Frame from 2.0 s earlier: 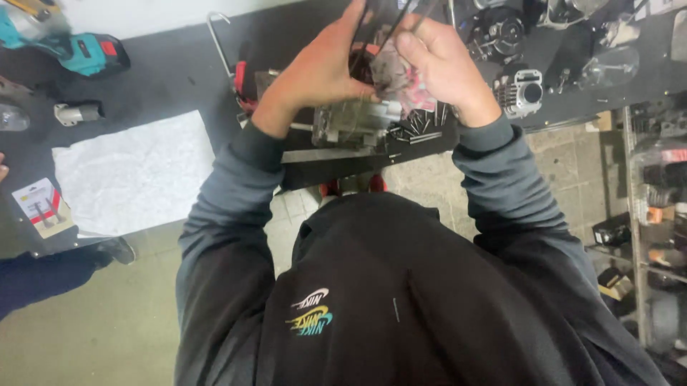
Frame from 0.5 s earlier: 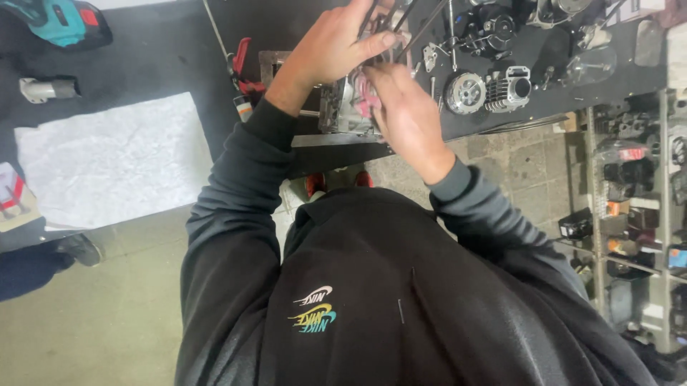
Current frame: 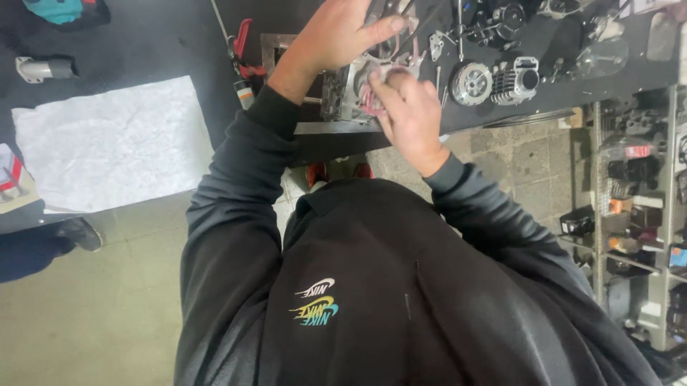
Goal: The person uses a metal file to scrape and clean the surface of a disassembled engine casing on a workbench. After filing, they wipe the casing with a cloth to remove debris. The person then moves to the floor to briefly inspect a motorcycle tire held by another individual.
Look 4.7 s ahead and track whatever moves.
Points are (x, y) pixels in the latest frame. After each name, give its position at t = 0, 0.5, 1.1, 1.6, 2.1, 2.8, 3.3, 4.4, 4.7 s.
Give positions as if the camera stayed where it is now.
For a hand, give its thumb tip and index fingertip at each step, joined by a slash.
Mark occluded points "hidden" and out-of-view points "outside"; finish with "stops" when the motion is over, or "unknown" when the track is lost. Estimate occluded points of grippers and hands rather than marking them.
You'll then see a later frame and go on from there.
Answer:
silver engine casing with long studs: (374, 72) (380, 72) (358, 73) (315, 77) (318, 60) (319, 58) (322, 62) (318, 76) (317, 74)
pink cleaning rag: (376, 92) (375, 117) (369, 157) (279, 144) (318, 103) (316, 106) (306, 111) (325, 115) (298, 136)
right hand: (380, 105)/(372, 78) (373, 134)/(360, 111) (389, 160)/(366, 136) outside outside outside outside outside outside

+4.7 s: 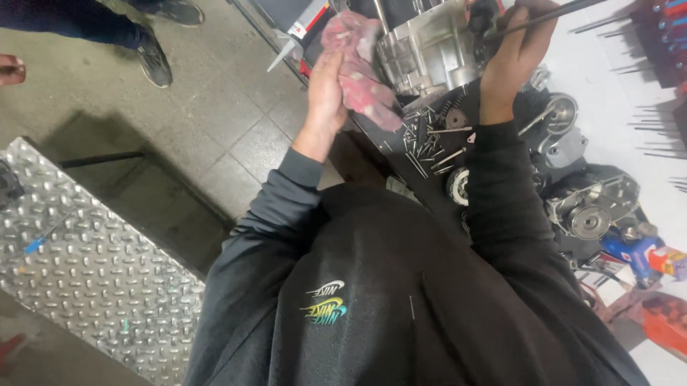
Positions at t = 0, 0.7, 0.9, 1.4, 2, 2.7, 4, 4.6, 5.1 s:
silver engine casing with long studs: (432, 49) (429, 54) (422, 54) (422, 52) (425, 55) (424, 53) (436, 56) (436, 56) (445, 88)
pink cleaning rag: (360, 66) (367, 75) (353, 74) (344, 77) (346, 86) (348, 87) (416, 130) (497, 200) (483, 160)
left hand: (341, 57)/(354, 52) (366, 64)/(376, 64) (345, 69)/(354, 76) (336, 67)/(346, 76) (379, 89)/(375, 85) (379, 81)/(378, 77) (402, 148)/(403, 135) (473, 149)/(490, 107) (592, 110)/(603, 75)
right hand: (522, 11)/(522, 6) (508, 16)/(513, 7) (500, 15)/(507, 10) (495, 14)/(507, 0) (493, 18)/(500, 12) (489, 22)/(503, 8) (444, 163)/(457, 140) (524, 190)/(522, 179) (503, 146)/(492, 139)

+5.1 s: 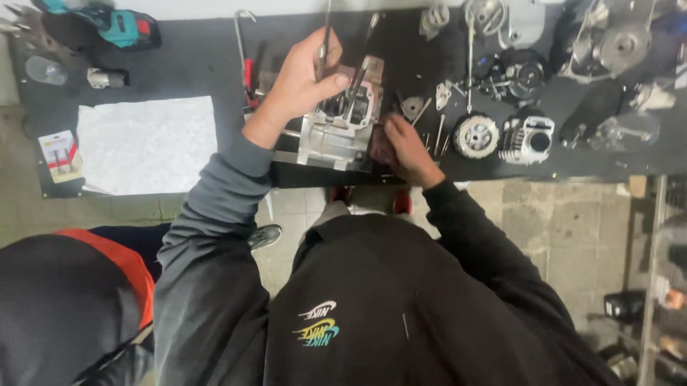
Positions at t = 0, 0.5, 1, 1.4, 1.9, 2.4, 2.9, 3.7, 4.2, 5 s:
silver engine casing with long studs: (341, 120) (339, 104) (328, 121) (328, 135) (312, 135) (298, 132) (299, 129) (314, 126) (324, 118) (328, 116)
pink cleaning rag: (384, 145) (385, 119) (386, 108) (386, 100) (387, 90) (391, 119) (394, 119) (340, 139) (297, 104) (370, 113)
square metal engine stand: (320, 120) (318, 125) (335, 118) (332, 116) (321, 118) (318, 114) (321, 112) (327, 113) stops
left hand: (349, 81)/(330, 62) (276, 16)/(283, 9) (184, 69)/(213, 81) (193, 100)/(219, 105) (188, 94)/(212, 102) (185, 94)/(208, 103) (187, 96)/(209, 102) (203, 94)/(219, 95) (200, 93)/(216, 100) (211, 92)/(222, 100)
right hand: (382, 125)/(374, 128) (371, 84)/(377, 89) (322, 56)/(341, 60) (306, 70)/(321, 69) (375, 47)/(365, 62) (377, 142)/(388, 137) (389, 146)/(391, 137) (337, 136)/(340, 126) (284, 114)/(279, 94) (283, 130)/(283, 123)

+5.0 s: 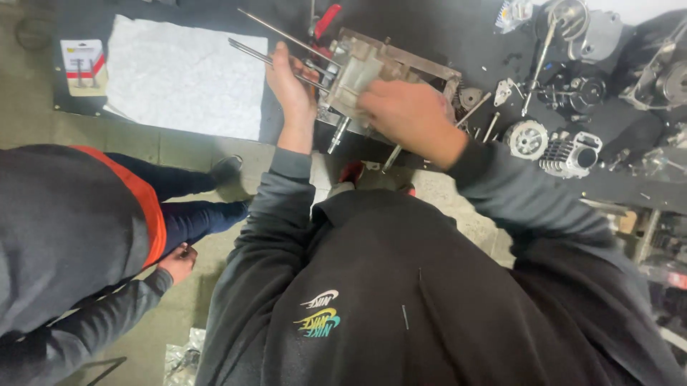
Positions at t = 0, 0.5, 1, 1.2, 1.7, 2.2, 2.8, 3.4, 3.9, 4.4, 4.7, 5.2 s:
silver engine casing with long studs: (376, 88) (390, 90) (400, 92) (402, 90) (420, 76) (423, 74) (404, 84) (387, 97) (423, 94) (473, 66) stops
pink cleaning rag: (442, 105) (542, 107) (496, 80) stops
square metal engine stand: (389, 91) (389, 91) (400, 89) (401, 87) (419, 88) (401, 85) (385, 88) (372, 86) (397, 89) (456, 73) stops
left hand: (278, 47)/(286, 57) (274, 46)/(286, 48) (279, 45)/(299, 48) (275, 49)/(296, 50) (304, 30)/(322, 27) (380, 112)/(389, 84) (368, 166)/(375, 142) (342, 181)/(346, 170) (381, 157)/(392, 135) (414, 164)/(384, 121) (339, 201)/(339, 204) (350, 225)/(350, 228)
right hand: (359, 111)/(360, 104) (592, 47)/(584, 48) (471, 65)/(469, 57) (445, 80)/(444, 90) (455, 83)/(440, 90) (472, 58)/(422, 63) (451, 60)/(404, 66) (441, 60)/(412, 59) (447, 71)/(426, 82) (508, 97)/(497, 90) (501, 137)/(495, 147) (458, 183)/(466, 182)

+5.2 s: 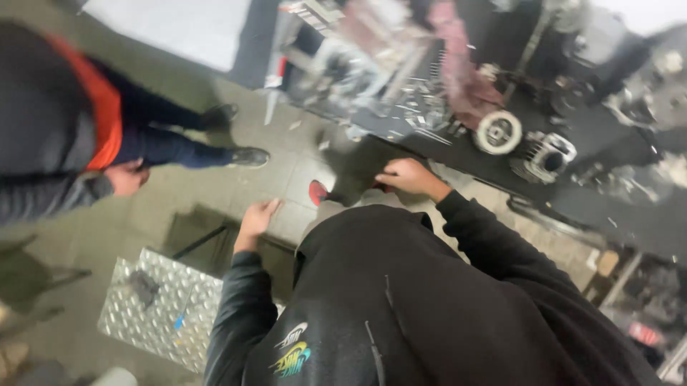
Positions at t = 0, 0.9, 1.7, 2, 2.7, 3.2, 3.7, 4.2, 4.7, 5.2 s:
left hand: (277, 201)/(279, 205) (324, 325)/(331, 312) (260, 361)/(272, 359) (215, 340)/(223, 337) (217, 344)/(230, 342) (218, 341)/(229, 339) (205, 339)/(216, 339) (199, 343)/(208, 344) (157, 331)/(163, 335) (148, 350)/(154, 354)
right hand: (378, 181)/(389, 183) (339, 265)/(346, 259) (264, 300)/(267, 291) (205, 284)/(215, 272) (169, 278)/(175, 274) (161, 280)/(167, 274) (165, 266)/(172, 260) (167, 256)/(173, 251) (152, 255)/(159, 251) (159, 266)/(165, 262)

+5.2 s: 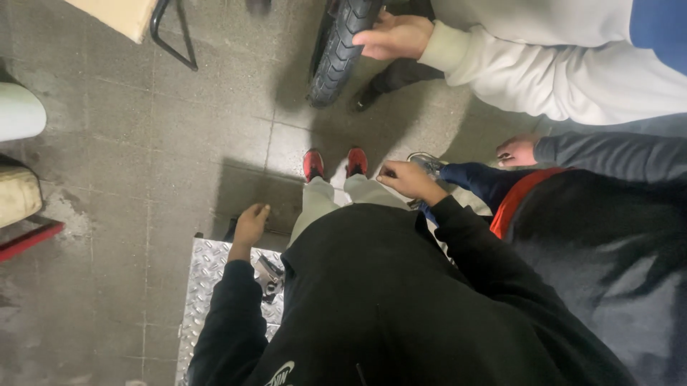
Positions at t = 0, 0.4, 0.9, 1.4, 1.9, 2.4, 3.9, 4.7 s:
left hand: (268, 206)/(264, 206) (271, 220)/(267, 219) (247, 215)/(256, 220) (269, 208)/(272, 213) (262, 212)/(264, 216) (260, 218)/(255, 218) (284, 209)/(276, 204) (286, 209)/(280, 206)
right hand: (379, 179)/(384, 175) (367, 176)/(372, 172) (396, 176)/(398, 180) (404, 189)/(404, 190) (395, 191)/(394, 195) (385, 189)/(385, 192) (405, 188)/(405, 191) (407, 185)/(408, 188)

